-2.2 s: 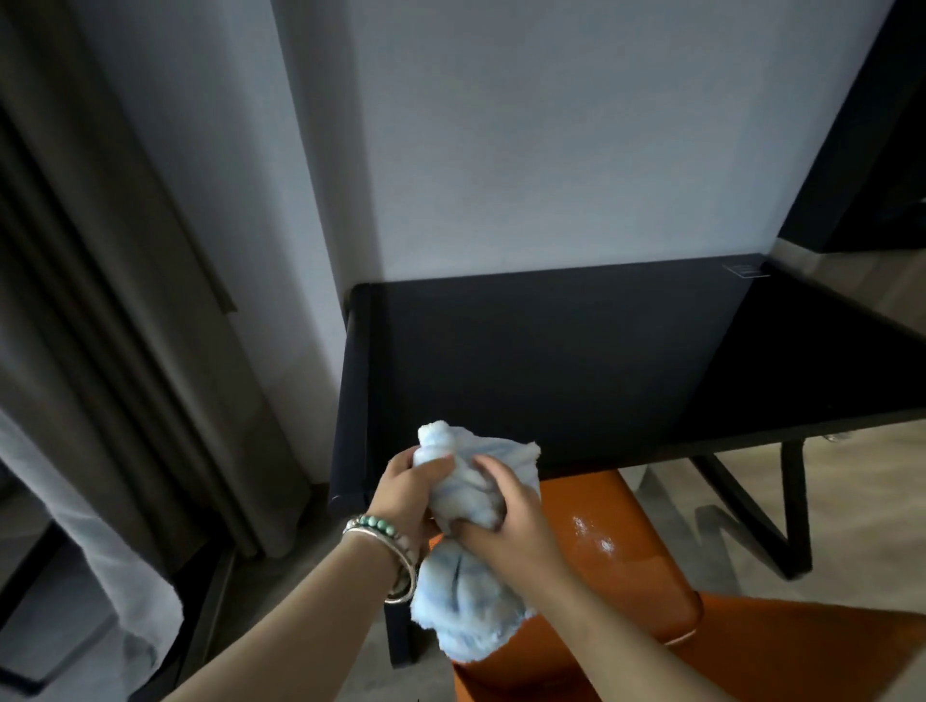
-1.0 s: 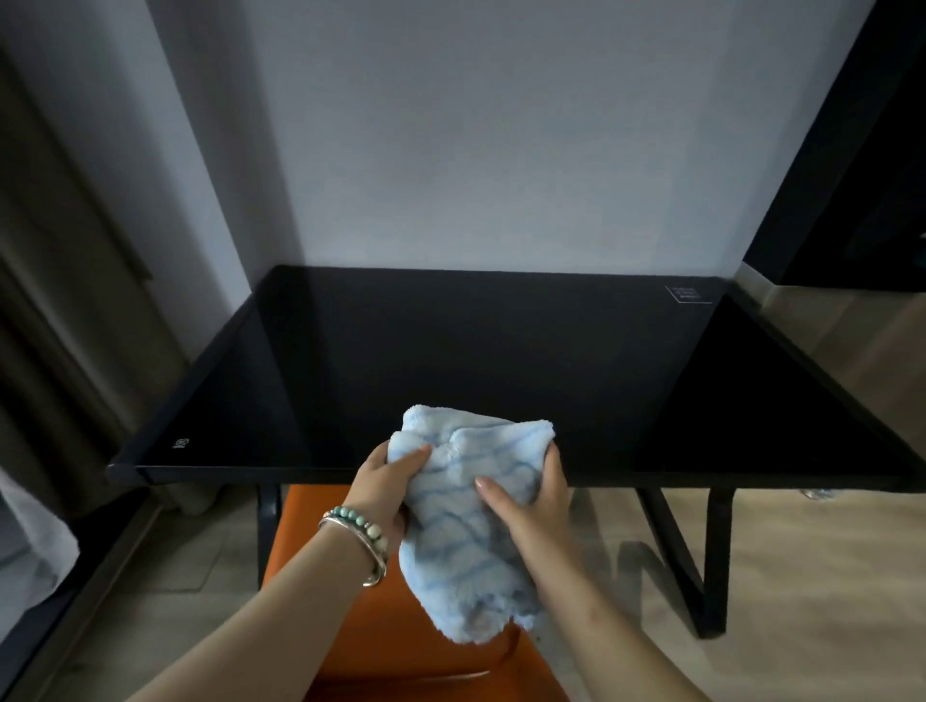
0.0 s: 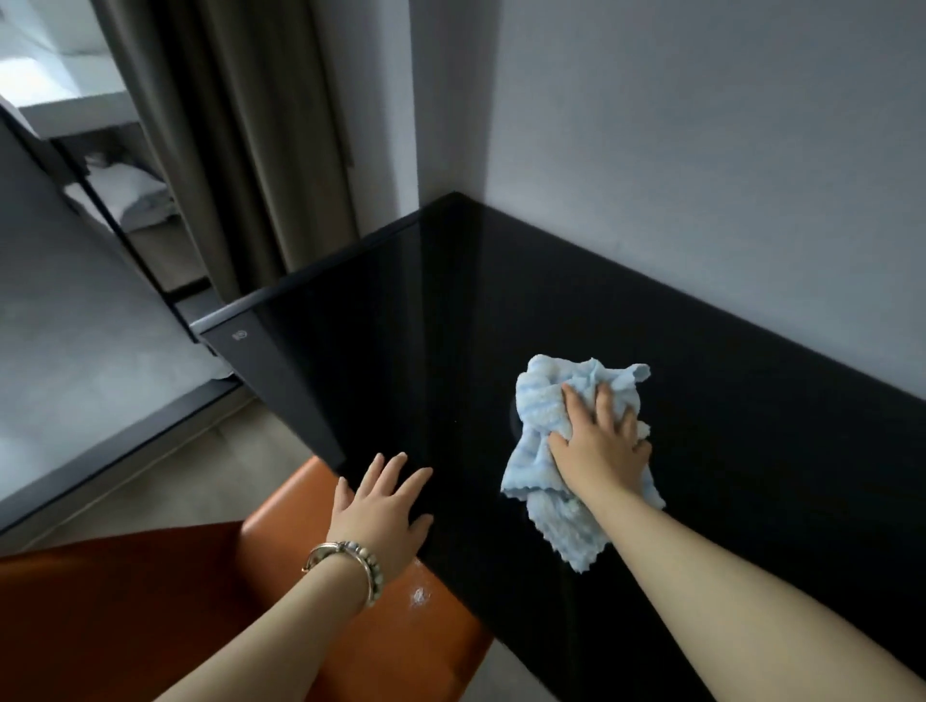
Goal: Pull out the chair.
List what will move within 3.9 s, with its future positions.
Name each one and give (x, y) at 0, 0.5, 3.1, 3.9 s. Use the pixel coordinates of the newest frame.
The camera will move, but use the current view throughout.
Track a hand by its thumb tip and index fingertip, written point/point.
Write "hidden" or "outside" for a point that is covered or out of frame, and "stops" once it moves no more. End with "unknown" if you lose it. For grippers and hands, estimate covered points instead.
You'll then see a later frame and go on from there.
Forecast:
light blue striped towel: (572, 449) (362, 562) outside outside
orange chair: (311, 593) (311, 593) outside (215, 692)
left hand: (430, 501)/(427, 449) (288, 562)/(275, 520) outside outside
right hand: (553, 427)/(567, 380) (332, 539)/(314, 520) outside outside

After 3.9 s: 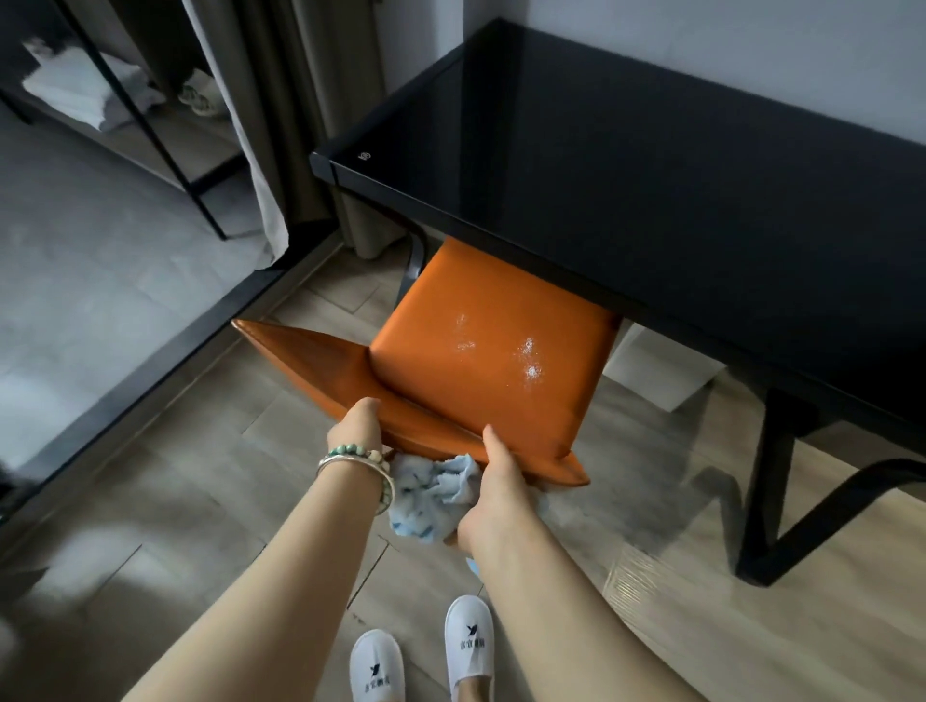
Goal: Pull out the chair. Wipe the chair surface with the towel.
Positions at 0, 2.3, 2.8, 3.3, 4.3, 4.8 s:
light blue striped towel: (431, 496) outside outside outside outside outside
orange chair: (477, 365) (386, 598) (381, 580) (388, 578) (398, 570) (398, 570)
left hand: (382, 401)/(376, 418) outside outside outside outside outside/(908, 613)
right hand: (481, 409)/(467, 443) outside outside outside outside outside

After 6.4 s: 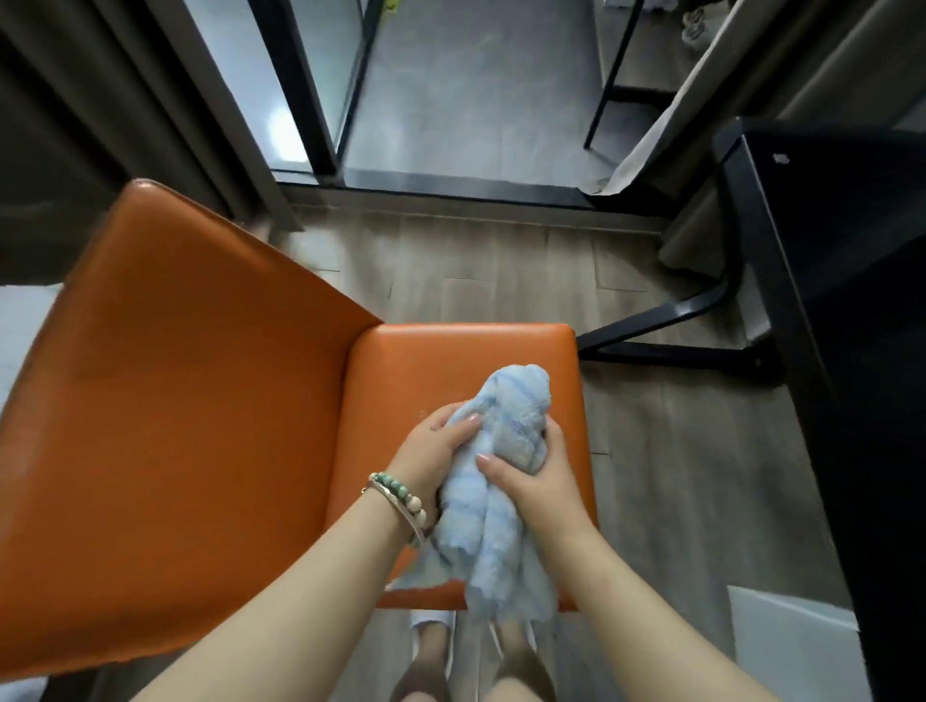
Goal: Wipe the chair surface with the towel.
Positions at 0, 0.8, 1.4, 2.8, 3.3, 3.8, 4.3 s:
light blue striped towel: (489, 485) (544, 400) (552, 351) (531, 374) (463, 388) (488, 379) (479, 384)
left hand: (486, 419)/(497, 413) (456, 419)/(422, 371) (455, 426)/(423, 372) (435, 406)/(410, 360) (388, 404)/(390, 368) stops
right hand: (471, 455)/(512, 410) (507, 409)/(508, 402) (540, 335)/(545, 305) (509, 361)/(515, 338) (444, 375)/(441, 358) (454, 381)/(456, 358) (442, 397)/(437, 376)

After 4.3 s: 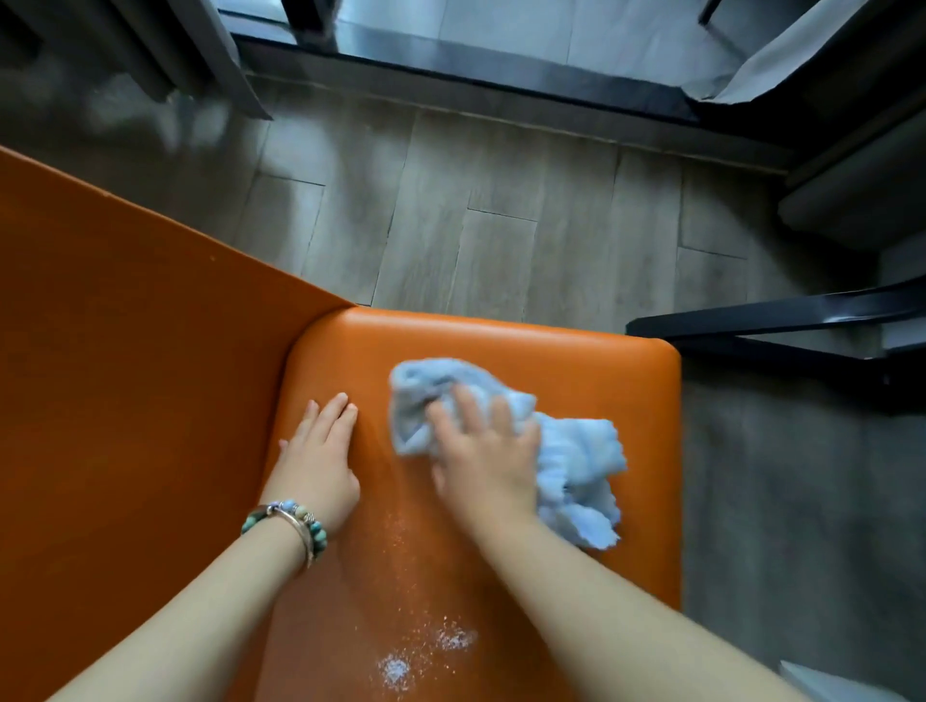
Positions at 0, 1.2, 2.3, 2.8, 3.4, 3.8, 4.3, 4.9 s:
light blue striped towel: (506, 441) (447, 384) (405, 364) (475, 372) (479, 495) (501, 499) (479, 519) (516, 427)
left hand: (338, 459)/(349, 393) (341, 437)/(310, 373) (246, 520)/(234, 457) (260, 516)/(249, 450) (336, 499)/(332, 437) (360, 520)/(335, 455) (334, 544)/(328, 475) (325, 552)/(296, 484)
right hand: (441, 458)/(435, 416) (381, 379)/(387, 351) (347, 361)/(336, 323) (413, 376)/(401, 341) (446, 563)/(413, 546) (452, 558)/(423, 522) (434, 579)/(416, 557) (452, 431)/(444, 395)

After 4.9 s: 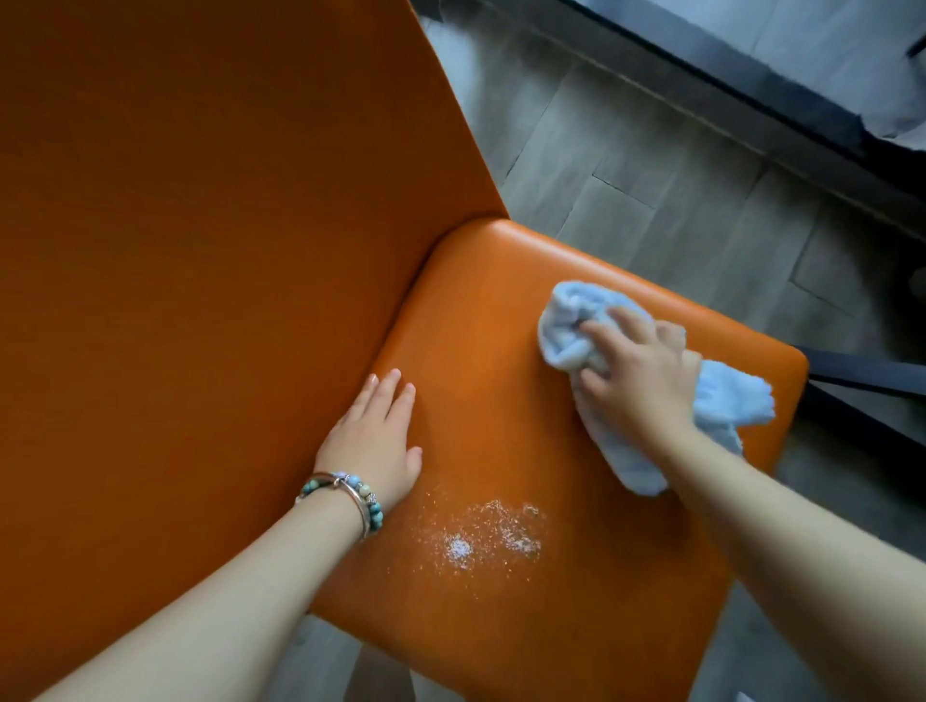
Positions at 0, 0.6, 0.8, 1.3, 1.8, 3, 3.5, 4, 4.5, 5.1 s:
light blue striped towel: (639, 379) (687, 380) (614, 472) (709, 478) (675, 508) (617, 688) (631, 652) (632, 610) (617, 530) (481, 491)
left hand: (424, 430)/(412, 363) (469, 433)/(466, 365) (457, 439)/(469, 368) (451, 443)/(470, 369) (457, 439)/(467, 369) (351, 576)/(356, 500) (353, 582)/(357, 502) (348, 593)/(343, 502) (349, 581)/(345, 498) (318, 545)/(313, 482)
right hand: (574, 364)/(574, 329) (621, 361)/(638, 317) (555, 499)/(539, 449) (641, 472)/(637, 426) (612, 508)/(605, 466) (606, 660)/(653, 638) (610, 617)/(662, 591) (596, 568)/(647, 521) (570, 493)/(611, 432) (421, 504)/(408, 438)

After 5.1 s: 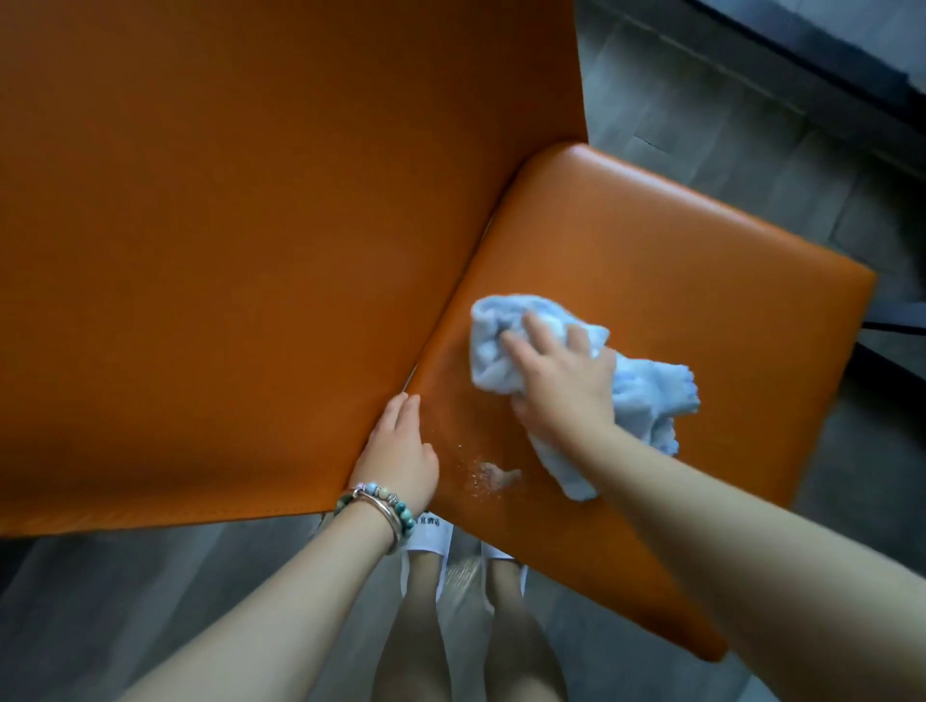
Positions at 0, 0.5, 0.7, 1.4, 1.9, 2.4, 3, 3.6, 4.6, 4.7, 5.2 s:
light blue striped towel: (572, 384) (503, 392) (534, 380) (484, 418) (512, 457) (556, 467) (496, 597) (472, 595) (609, 562) (599, 551) (718, 542)
left hand: (422, 432)/(411, 381) (426, 461)/(420, 409) (415, 516)/(424, 476) (341, 458)/(300, 435) (343, 456)/(300, 434) (345, 456)/(301, 435) (341, 452)/(305, 438) (341, 442)/(314, 444) (462, 564)/(469, 504) (462, 559)/(471, 497) (467, 545)/(460, 487)
right hand: (514, 398)/(501, 338) (454, 405)/(420, 379) (493, 384)/(464, 362) (464, 476)/(424, 467) (486, 526)/(467, 536) (531, 506)/(485, 490) (465, 599)/(438, 562) (468, 613)/(448, 561) (545, 593)/(565, 528) (535, 620)/(529, 547) (650, 518)/(695, 463)

